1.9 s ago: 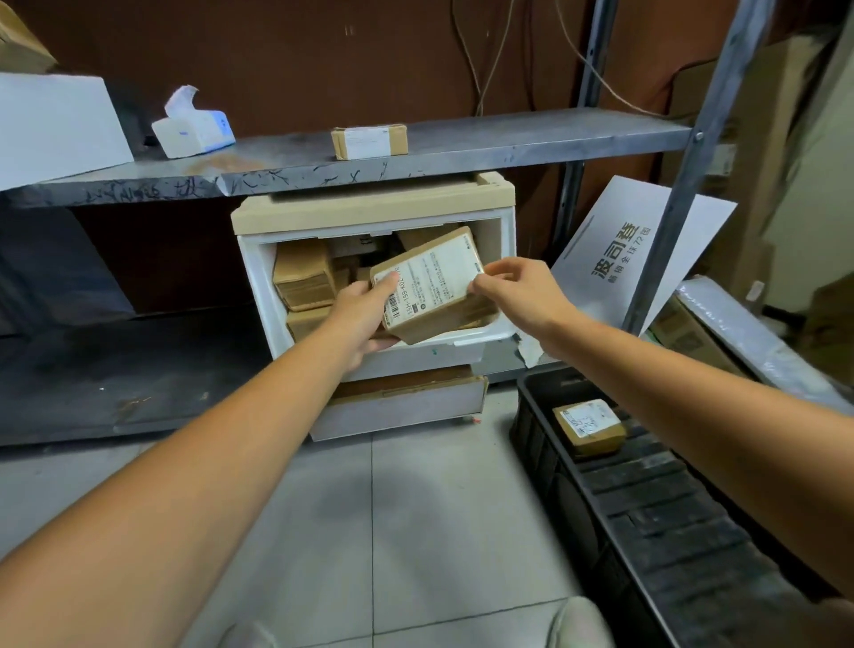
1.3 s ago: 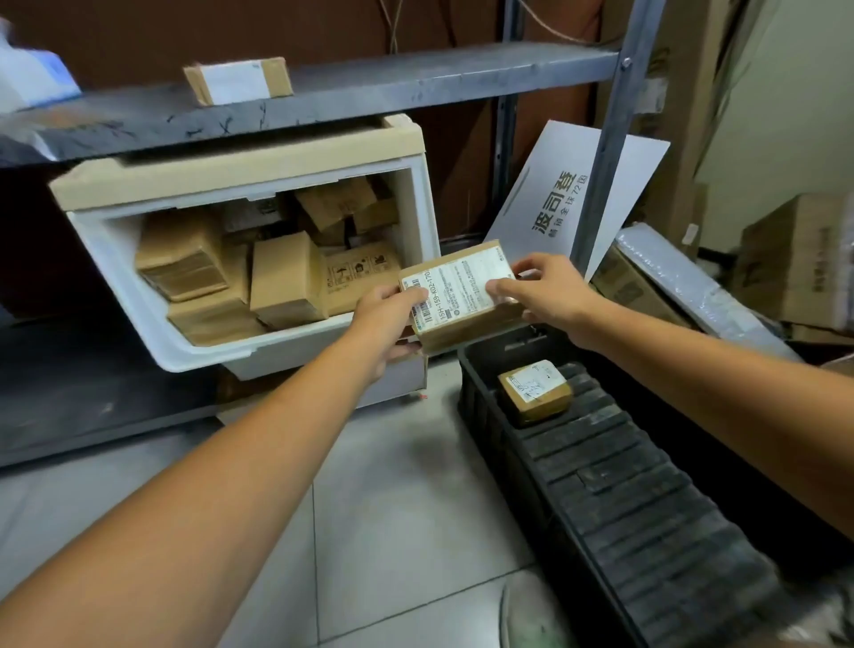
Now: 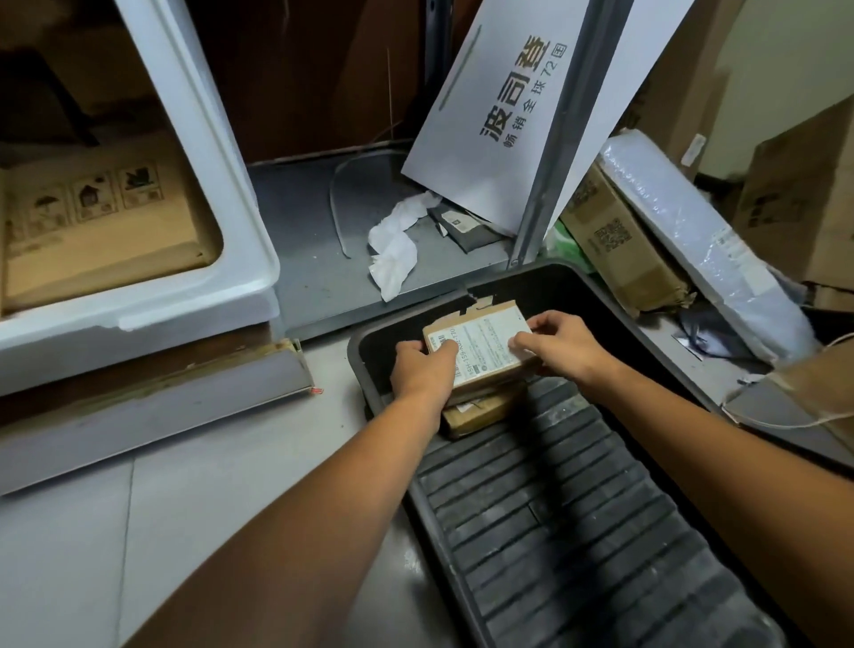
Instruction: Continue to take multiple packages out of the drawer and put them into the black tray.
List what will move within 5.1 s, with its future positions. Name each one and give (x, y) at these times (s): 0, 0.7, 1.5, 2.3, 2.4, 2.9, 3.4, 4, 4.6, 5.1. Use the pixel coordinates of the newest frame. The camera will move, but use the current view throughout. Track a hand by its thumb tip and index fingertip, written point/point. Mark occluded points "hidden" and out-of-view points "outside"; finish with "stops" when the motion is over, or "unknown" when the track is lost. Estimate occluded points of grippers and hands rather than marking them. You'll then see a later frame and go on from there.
cardboard box with large white label: (480, 350) (471, 364) (458, 375) stops
left hand: (449, 341)/(430, 342) (441, 358)/(421, 359) (430, 346)/(422, 354) outside outside outside outside outside outside unknown
right hand: (510, 345)/(519, 336) (497, 356)/(503, 346) (502, 356)/(509, 333) (55, 293)/(145, 225) outside/(14, 243) outside outside outside outside unknown

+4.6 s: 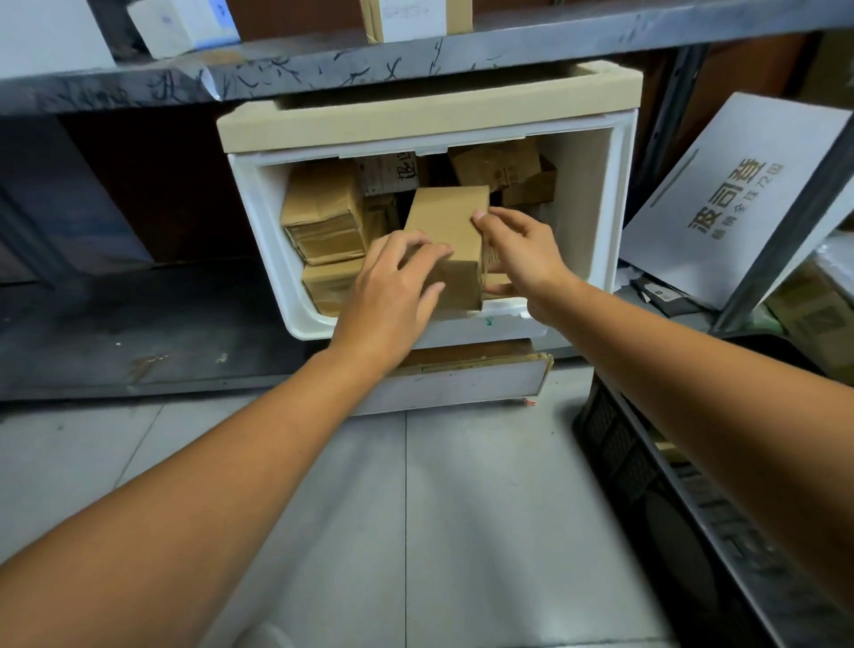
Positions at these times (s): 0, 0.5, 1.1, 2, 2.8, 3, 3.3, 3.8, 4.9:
cardboard box with small barcode label: (444, 246) (451, 264) (421, 293) (478, 237) (474, 255) (448, 242) (472, 264) (513, 263) (719, 331)
left hand: (436, 287)/(441, 249) (454, 328)/(468, 188) (415, 217)/(385, 203) (339, 198)/(335, 207) (450, 248)/(395, 214) (391, 201)/(402, 227) (392, 188)/(426, 252) (477, 264)/(453, 255) (693, 329)/(656, 307)
right hand: (477, 213)/(483, 212) (507, 201)/(489, 246) (513, 301)/(491, 210) (491, 298)/(524, 160) (603, 206)/(570, 234) (565, 304)/(566, 182) (523, 268)/(546, 184) (566, 243)/(594, 237) (760, 327)/(782, 307)

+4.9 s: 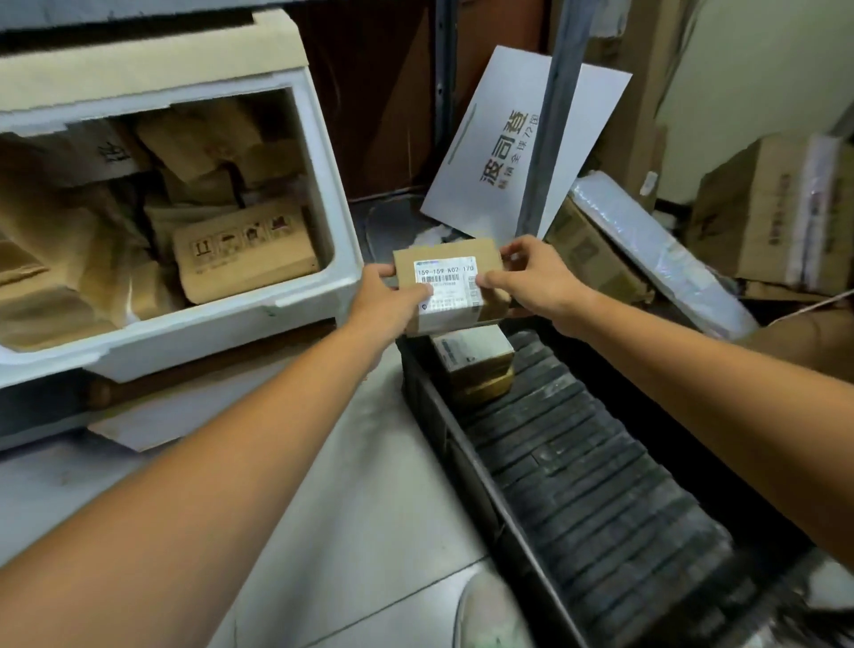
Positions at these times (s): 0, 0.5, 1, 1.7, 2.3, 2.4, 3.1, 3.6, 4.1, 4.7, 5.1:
cardboard box with small barcode label: (451, 285) (470, 317) (465, 328) (459, 337) stops
cardboard box with red-cornered label: (20, 227) (20, 227) (20, 227) (20, 227) (20, 227) (20, 227) (20, 227) (20, 227) (7, 206) (20, 223) (28, 244)
left hand: (427, 287)/(398, 271) (455, 319)/(428, 297) (451, 323)/(423, 310) (388, 308)/(377, 286) (131, 297)/(122, 260) (63, 304)/(52, 266) outside outside outside outside outside
right hand: (475, 276)/(495, 254) (491, 309)/(501, 286) (483, 314)/(491, 293) (471, 290)/(479, 266) (288, 272)/(311, 241) (242, 281)/(268, 247) (71, 325)/(96, 302) outside/(38, 191) outside outside/(7, 196) outside/(1, 205)

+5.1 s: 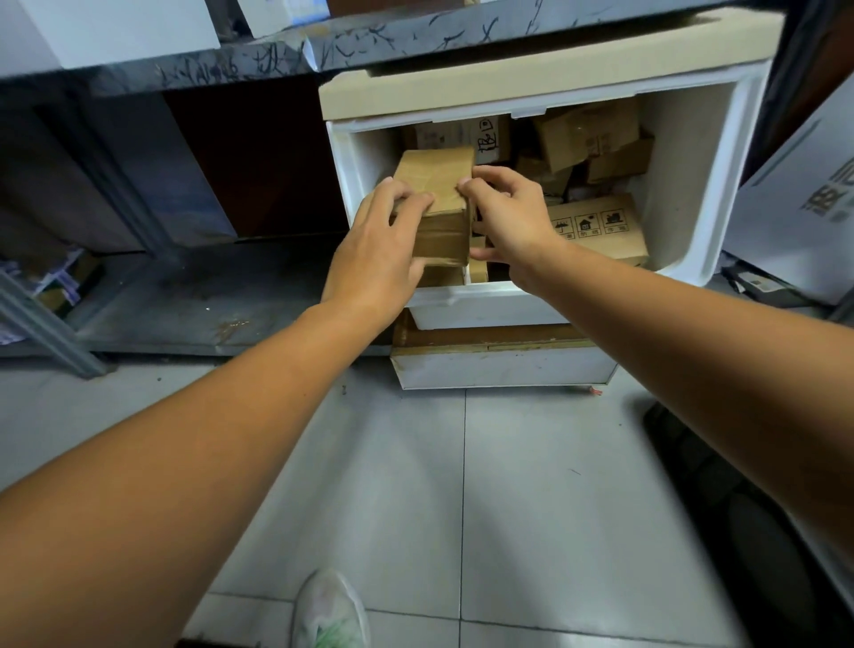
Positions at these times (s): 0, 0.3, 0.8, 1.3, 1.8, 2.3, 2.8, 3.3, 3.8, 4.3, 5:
cardboard box with red-cornered label: (434, 204) (454, 208) (521, 206) (501, 233) (491, 236) (521, 180) (502, 228) (500, 214) (536, 225) (589, 219) (813, 265)
left hand: (418, 260)/(423, 193) (419, 273)/(441, 170) (529, 250)/(521, 114) (445, 166)/(433, 179) (409, 193)/(435, 250) (465, 185)/(467, 209) (429, 164)/(449, 209) (384, 161)/(429, 222) (463, 182)/(474, 185) (538, 206)/(504, 181) (775, 252)/(729, 233)
right hand: (461, 178)/(467, 169) (491, 160)/(487, 161) (595, 141)/(556, 183) (595, 290)/(571, 156) (552, 306)/(565, 157) (622, 104)/(616, 181) (649, 166)/(613, 132) (569, 273)/(598, 148) (612, 185)/(658, 160) (672, 186)/(687, 175) outside

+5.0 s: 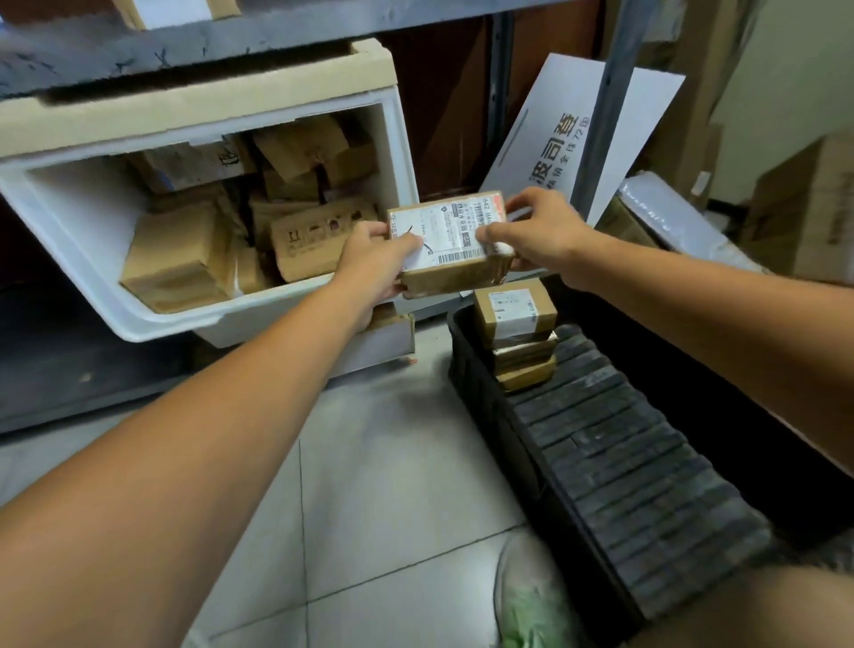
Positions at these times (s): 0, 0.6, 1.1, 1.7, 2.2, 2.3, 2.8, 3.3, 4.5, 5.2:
cardboard box with red-cornered label: (451, 242) (585, 349) (573, 398) (552, 402) stops
left hand: (417, 238)/(396, 226) (562, 345)/(541, 337) (557, 393)/(537, 386) (539, 396)/(519, 394) (546, 371)/(537, 371) (553, 363)/(547, 364) (455, 296)/(448, 291) (221, 295)/(222, 285) (186, 281)/(164, 243) (205, 278)/(171, 235)
right hand: (477, 232)/(495, 211) (610, 348)/(620, 333) (597, 398)/(604, 379) (570, 399)/(576, 382) (594, 371)/(597, 362) (595, 362)/(597, 350) (530, 295)/(532, 274) (349, 281)/(360, 259) (214, 232)/(234, 222) (198, 234)/(215, 221)

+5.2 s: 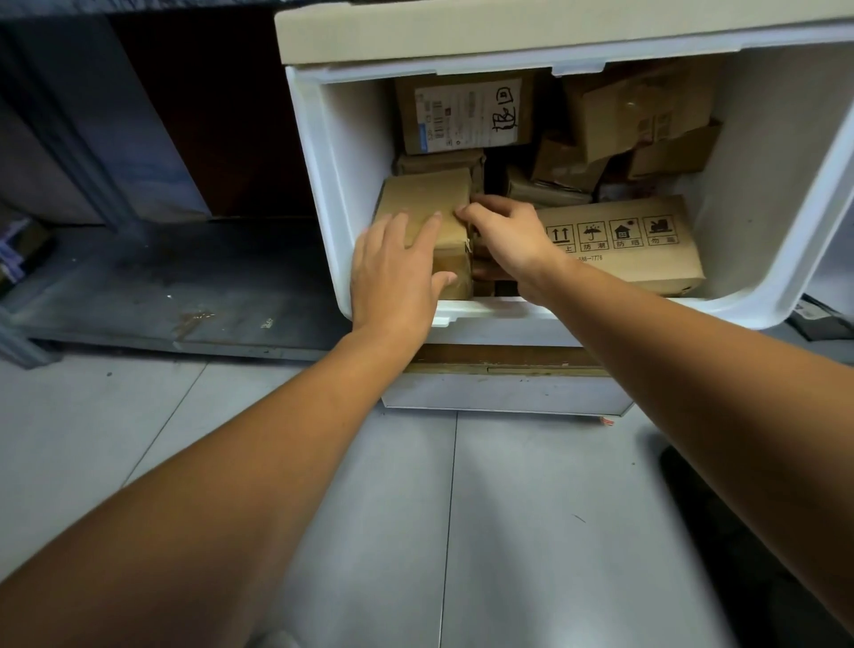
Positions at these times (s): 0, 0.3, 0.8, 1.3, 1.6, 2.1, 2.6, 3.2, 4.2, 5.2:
cardboard box with scribbled label: (424, 230) (437, 228) (462, 213) (516, 242) (577, 262) (534, 285) (535, 255) (603, 199) (571, 237) (733, 224)
left hand: (449, 265)/(429, 202) (461, 269)/(451, 207) (480, 246)/(474, 180) (488, 332)/(538, 173) (518, 359)/(620, 118) (547, 184)/(447, 109) (427, 109)/(442, 202) (460, 141)/(454, 204) (499, 129)/(452, 185) (555, 92)/(556, 209)
right hand: (458, 207)/(470, 194) (478, 210)/(482, 198) (502, 183)/(510, 171) (599, 189)/(580, 194) (710, 155)/(631, 202) (726, 289)/(693, 158) (672, 378)/(731, 101) (706, 241)/outside (752, 199)/(740, 57) (777, 315)/outside

